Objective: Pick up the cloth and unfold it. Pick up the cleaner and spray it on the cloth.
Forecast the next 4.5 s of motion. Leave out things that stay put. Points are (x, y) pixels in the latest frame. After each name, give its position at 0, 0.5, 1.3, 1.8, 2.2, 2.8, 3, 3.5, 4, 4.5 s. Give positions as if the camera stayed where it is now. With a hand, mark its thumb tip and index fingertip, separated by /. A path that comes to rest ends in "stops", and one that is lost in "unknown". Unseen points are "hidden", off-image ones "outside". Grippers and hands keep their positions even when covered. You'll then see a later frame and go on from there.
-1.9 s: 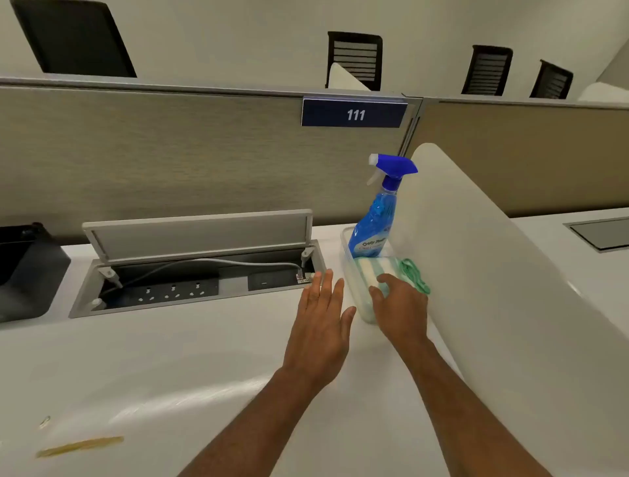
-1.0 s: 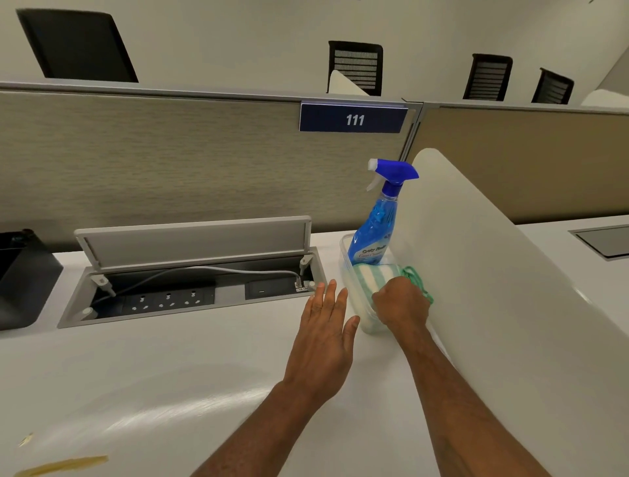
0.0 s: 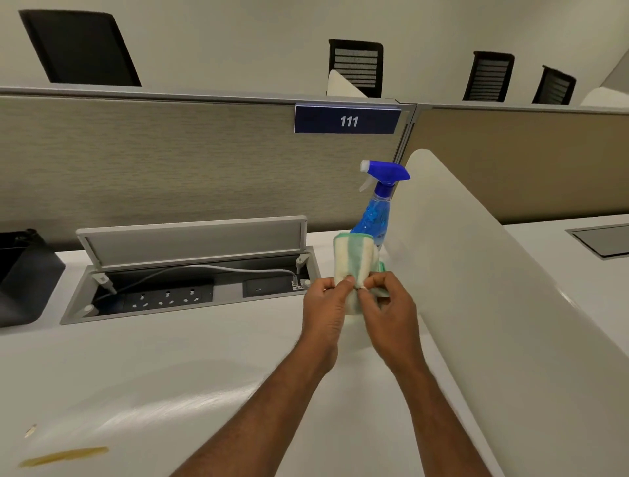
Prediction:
green and white striped cloth: (355, 264) (321, 267) (282, 292) (286, 289) (275, 309) (261, 268) (259, 269) (234, 261) (72, 254) (30, 303)
blue spray cleaner bottle: (375, 215) (375, 215) (375, 215) (375, 215) (375, 215) (366, 222) (364, 227) (368, 207) (154, 317) (71, 387)
left hand: (352, 274)/(348, 279) (311, 268)/(312, 266) (252, 266)/(270, 274) (262, 295)/(264, 280) (276, 297)/(273, 286) (257, 260)/(247, 244) (253, 261)/(244, 243) (231, 256)/(222, 235) (35, 237)/(53, 215) outside/(14, 267)
right hand: (361, 285)/(366, 282) (347, 267)/(359, 257) (319, 307)/(334, 273) (304, 274)/(319, 256) (284, 273)/(290, 251) (357, 191)/(383, 188) (354, 192)/(375, 194) (359, 161)/(368, 161) (123, 250)/(150, 254) (36, 295)/(70, 287)

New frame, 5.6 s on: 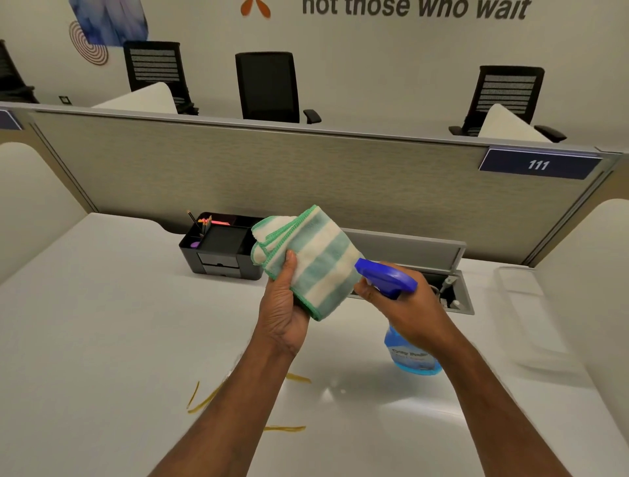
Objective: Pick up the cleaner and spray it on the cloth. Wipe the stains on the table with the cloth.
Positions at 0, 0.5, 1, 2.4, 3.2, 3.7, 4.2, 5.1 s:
green and white striped cloth: (311, 260) (314, 255) (328, 263) (383, 318) (385, 346) (353, 411) (281, 463) (328, 403)
blue spray cleaner bottle: (405, 325) (403, 337) (404, 333) (576, 365) (567, 377) stops
left hand: (295, 254)/(298, 244) (296, 251)/(299, 244) (314, 256)/(316, 248) (370, 310)/(366, 297) (370, 339)/(367, 320) (343, 393)/(347, 380) (263, 422)/(268, 431) (149, 407)/(146, 381)
right hand: (358, 283)/(361, 278) (354, 301)/(359, 293) (364, 295)/(367, 282) (600, 340)/(590, 327) (571, 422)/(587, 432) (395, 401)/(379, 391) (290, 476)/(287, 450) (273, 418)/(315, 409)

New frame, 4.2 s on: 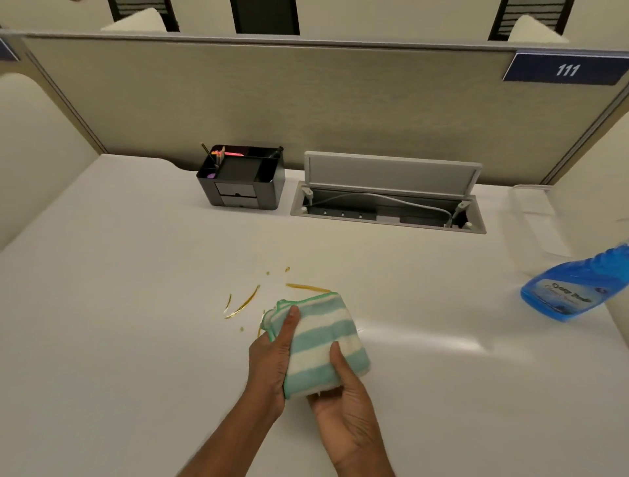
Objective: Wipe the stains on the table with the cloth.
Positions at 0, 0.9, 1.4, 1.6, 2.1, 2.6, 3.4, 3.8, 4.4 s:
green and white striped cloth: (316, 342) (353, 302) (350, 304) (346, 302) (261, 280) (290, 341) (238, 311) (273, 375) (369, 321)
left hand: (299, 310)/(302, 322) (192, 312)/(185, 294) (195, 313)/(190, 291) stops
right hand: (326, 348)/(320, 335) (305, 316)/(340, 310) (339, 298)/(359, 287) (319, 291)/(350, 282) (223, 282)/(249, 256) (258, 349)/(275, 316) (205, 311)/(226, 284) (239, 381)/(258, 344) (337, 306)/(368, 293)

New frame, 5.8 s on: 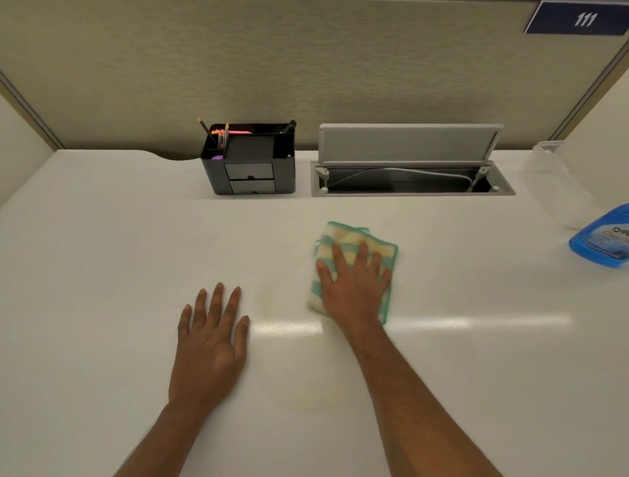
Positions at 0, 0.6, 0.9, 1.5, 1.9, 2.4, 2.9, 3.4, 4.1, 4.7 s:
green and white striped cloth: (354, 271) (326, 353) (430, 330) (290, 298) (308, 359) (473, 317) (303, 267) (289, 352) (382, 409) (306, 313)
right hand: (323, 263)/(338, 244) (290, 362)/(298, 325) (398, 321)/(416, 304) (256, 301)/(266, 269) (269, 370)/(278, 327) (439, 302)/(461, 289) (271, 271)/(280, 245) (249, 364)/(259, 324) (339, 412)/(353, 371) (273, 317)/(284, 289)

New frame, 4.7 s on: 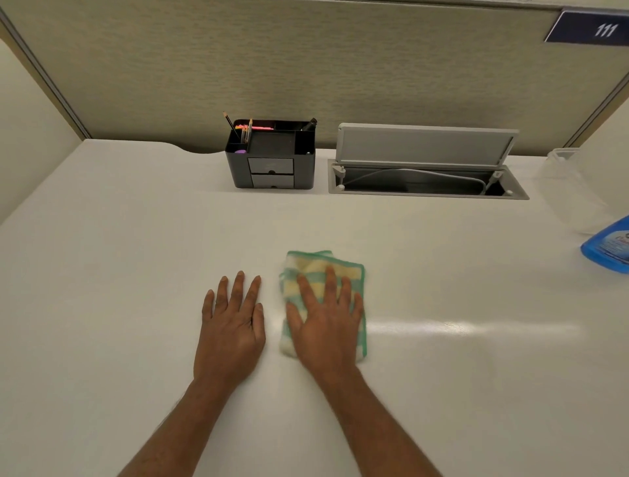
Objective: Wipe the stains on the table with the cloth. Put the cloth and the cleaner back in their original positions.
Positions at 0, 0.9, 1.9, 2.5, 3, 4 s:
green and white striped cloth: (323, 303) (360, 369) (429, 355) (340, 291) (341, 264) (619, 158)
left hand: (256, 309)/(254, 279) (256, 308)/(254, 279) (256, 308)/(254, 278) (301, 277)/(334, 290) (347, 272)/(358, 268) outside/(627, 156)
right hand: (292, 304)/(303, 279) (322, 369)/(335, 332) (397, 343)/(411, 325) (341, 277)/(335, 261) (353, 318)/(335, 272) outside

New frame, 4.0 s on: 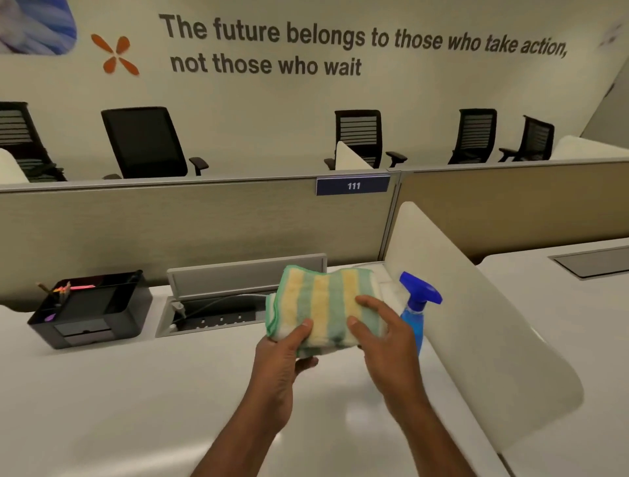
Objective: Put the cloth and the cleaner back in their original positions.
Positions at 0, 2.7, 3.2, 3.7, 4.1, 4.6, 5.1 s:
green and white striped cloth: (322, 308) (381, 300) (384, 298) stops
blue spray cleaner bottle: (415, 315) (415, 315) (415, 315) (404, 330) (404, 334) (391, 274) (390, 238)
left hand: (310, 323)/(301, 320) (392, 318)/(374, 290) (391, 316)/(383, 299) (382, 315)/(381, 300) (402, 356)/(402, 322) (398, 301)/(387, 275) (384, 259)/(381, 238)

